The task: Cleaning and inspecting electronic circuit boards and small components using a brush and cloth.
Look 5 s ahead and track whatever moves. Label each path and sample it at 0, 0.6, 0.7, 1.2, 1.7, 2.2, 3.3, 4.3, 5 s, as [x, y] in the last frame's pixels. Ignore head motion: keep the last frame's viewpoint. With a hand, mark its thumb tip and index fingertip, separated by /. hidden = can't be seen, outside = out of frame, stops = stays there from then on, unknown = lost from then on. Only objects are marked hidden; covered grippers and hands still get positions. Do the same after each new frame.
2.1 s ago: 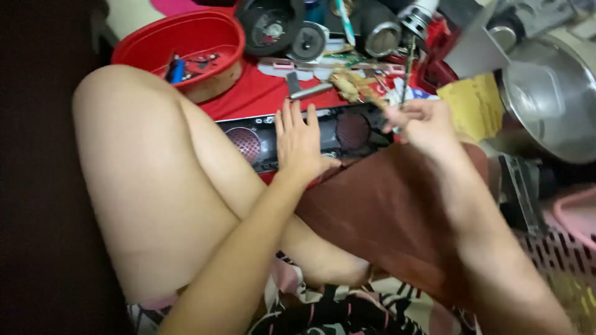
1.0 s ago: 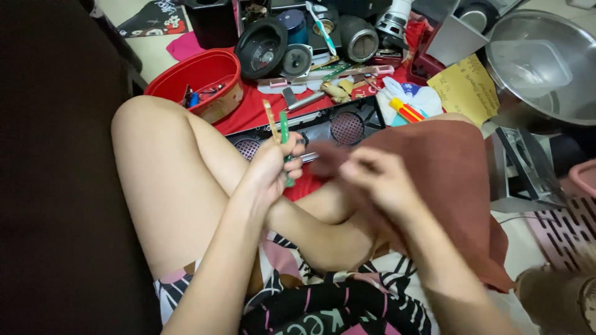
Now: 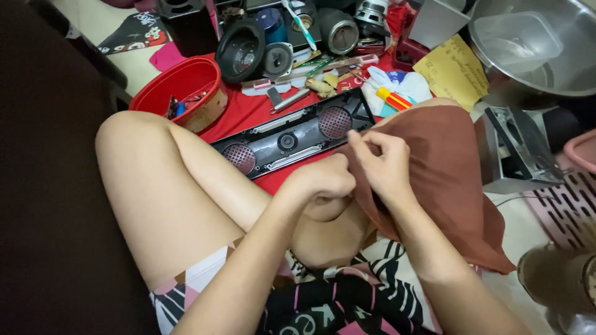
brown cloth: [433, 177] [436, 173] [431, 174] [444, 175] [430, 178] [424, 177] [418, 170] [420, 174] [419, 180]
narrow green and pale tan circuit board: hidden hidden [361, 165] [352, 154] [342, 141] [331, 126] [259, 138] [336, 145] [312, 174]
narrow tan-brown circuit board: hidden hidden [363, 158] [350, 141] [330, 116] [327, 121] [256, 145] [330, 140] hidden
left hand: [349, 196]/[344, 194] [360, 191]/[356, 189] [352, 192]/[353, 185] [392, 102]/[391, 102] [349, 126]/[357, 121] [337, 125]/[347, 127] [208, 105]/[226, 111] [325, 113]/[340, 121] [360, 193]/[355, 193]
right hand: [352, 135]/[355, 153] [389, 113]/[379, 140] [429, 103]/[396, 110] [447, 118]/[406, 104] [338, 149]/[337, 138] [336, 150]/[351, 153] [392, 123]/[375, 132] [350, 148]/[340, 157] [350, 144]/[345, 174]

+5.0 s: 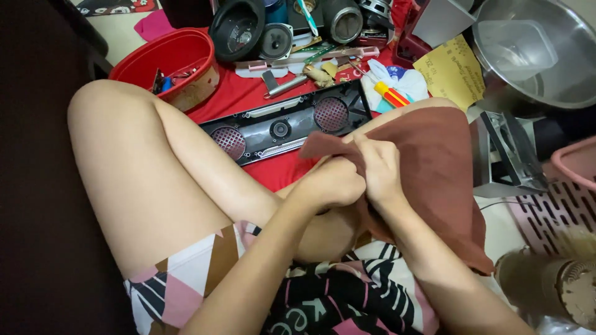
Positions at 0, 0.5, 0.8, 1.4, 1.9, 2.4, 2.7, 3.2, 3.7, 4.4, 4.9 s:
brown cloth: [424, 177] [416, 173] [412, 173] [415, 172] [415, 171] [414, 170] [414, 171] [414, 170] [416, 167] [414, 173] [414, 165]
narrow green and pale tan circuit board: [320, 161] [302, 179] [292, 189] [320, 167] [322, 166] [323, 164] [320, 168] [320, 169] [331, 164] [311, 174] [305, 151]
narrow tan-brown circuit board: hidden hidden hidden [320, 160] [322, 157] [322, 156] [324, 156] [326, 156] [329, 156] [315, 150] [304, 145]
left hand: [362, 186]/[356, 186] [346, 181]/[341, 193] [314, 180]/[308, 193] [320, 161]/[325, 172] [321, 159]/[325, 169] [318, 159]/[327, 168] [320, 159]/[325, 167] [321, 160]/[327, 167] [325, 162]/[327, 168] [320, 154]/[326, 165] [317, 129]/[318, 112]
right hand: [359, 134]/[351, 164] [357, 123]/[367, 166] [316, 168]/[319, 161] [340, 125]/[343, 124] [342, 119]/[342, 124] [353, 111]/[350, 117] [329, 132]/[334, 132] [329, 130]/[333, 137] [368, 109]/[361, 118] [323, 131]/[330, 143] [336, 115]/[337, 122]

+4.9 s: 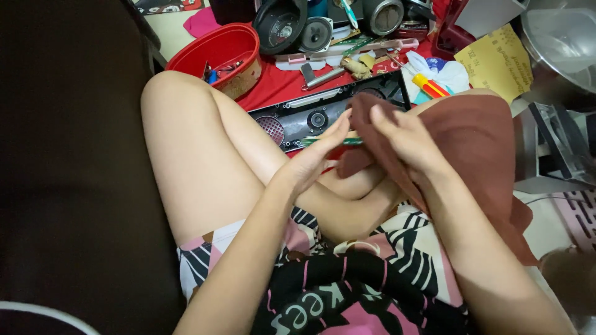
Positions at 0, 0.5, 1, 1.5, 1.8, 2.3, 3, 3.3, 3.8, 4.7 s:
brown cloth: [452, 158] [451, 151] [450, 172] [448, 166] [456, 160] [448, 167] [451, 158] [448, 168] [445, 170] [449, 166]
narrow green and pale tan circuit board: [337, 141] [305, 146] [329, 177] [332, 173] [335, 170] [332, 181] [333, 167] [328, 182] [333, 175] [346, 170]
narrow tan-brown circuit board: [337, 136] [309, 154] [326, 194] [326, 192] [332, 183] [326, 197] [333, 182] [329, 196] [327, 195] [344, 191]
left hand: [351, 118]/[351, 103] [320, 116]/[335, 124] [358, 177]/[355, 176] [359, 175]/[355, 179] [361, 172]/[358, 181] [359, 184]/[358, 187] [360, 165]/[356, 173] [357, 167]/[349, 171] [363, 174]/[342, 173] [353, 139]/[363, 145]
right hand: [370, 106]/[370, 114] [425, 73]/[400, 82] [331, 140]/[352, 148] [339, 126]/[348, 146] [435, 74]/[416, 86] [331, 141]/[354, 157] [412, 68]/[403, 95] [341, 142]/[338, 153] [369, 122]/[363, 142] [372, 131]/[381, 96]

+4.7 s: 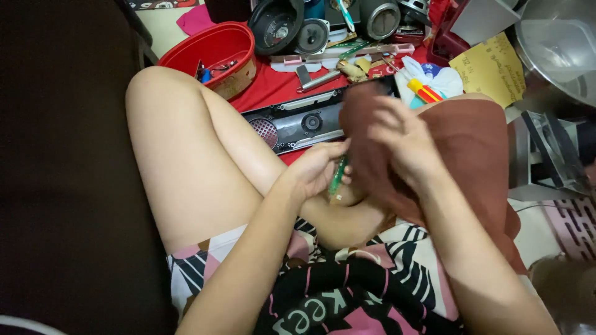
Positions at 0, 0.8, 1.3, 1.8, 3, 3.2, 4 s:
brown cloth: [442, 167] [442, 153] [407, 192] stops
narrow green and pale tan circuit board: [341, 170] [308, 143] [305, 139] [310, 142] [360, 172] [336, 196] [345, 162]
narrow tan-brown circuit board: [339, 192] [311, 159] [305, 146] [308, 148] [359, 191] [353, 192] [358, 170]
left hand: [348, 140]/[358, 146] [304, 113]/[320, 122] [297, 117]/[309, 118] [303, 118]/[315, 124] [372, 177]/[375, 170] [370, 179]/[374, 173] [367, 161]/[365, 163]
right hand: [368, 132]/[378, 97] [371, 112]/[366, 119] [343, 186]/[338, 187] [329, 214]/[338, 220] [353, 201]/[355, 208] [347, 178]/[348, 189] [348, 72]/[350, 69]

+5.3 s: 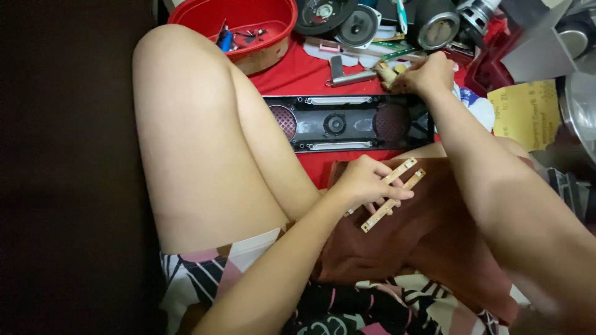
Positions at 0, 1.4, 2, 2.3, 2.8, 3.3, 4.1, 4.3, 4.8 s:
narrow green and pale tan circuit board: [382, 184] [380, 180] [381, 180] [395, 195] [383, 171] [379, 183] [368, 180] stops
narrow tan-brown circuit board: [393, 200] [387, 197] [388, 199] [401, 207] [402, 228] stops
small yellow slice: [400, 70] [400, 70] [404, 71] [415, 66] [437, 152] [401, 166] [384, 172] [383, 170] [383, 167]
left hand: [407, 196]/[401, 192] [405, 197]/[395, 191] [405, 199]/[396, 192] [408, 205]/[400, 198] [375, 169]/[379, 172] [377, 186]/[379, 186] [370, 180]/[377, 189] stops
right hand: [396, 88]/[410, 80] [396, 78]/[402, 72] [404, 72]/[414, 71] [420, 69]/[426, 72] [431, 146]/[446, 143] [398, 158]/[410, 154] [382, 167]/[393, 163] [381, 166]/[392, 162] [382, 164]/[390, 159]

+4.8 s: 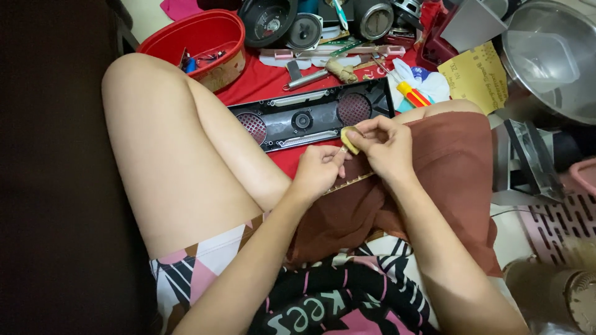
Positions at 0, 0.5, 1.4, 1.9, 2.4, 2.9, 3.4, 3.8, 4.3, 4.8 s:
right hand: [347, 137]/[354, 131] [342, 145]/[350, 137] [350, 138]/[357, 133] [356, 131]/[362, 128] [349, 135]/[358, 131] [344, 143]/[352, 136] [346, 143]/[355, 135] [346, 137]/[356, 131] [349, 135]/[357, 131] [356, 128]/[363, 127]

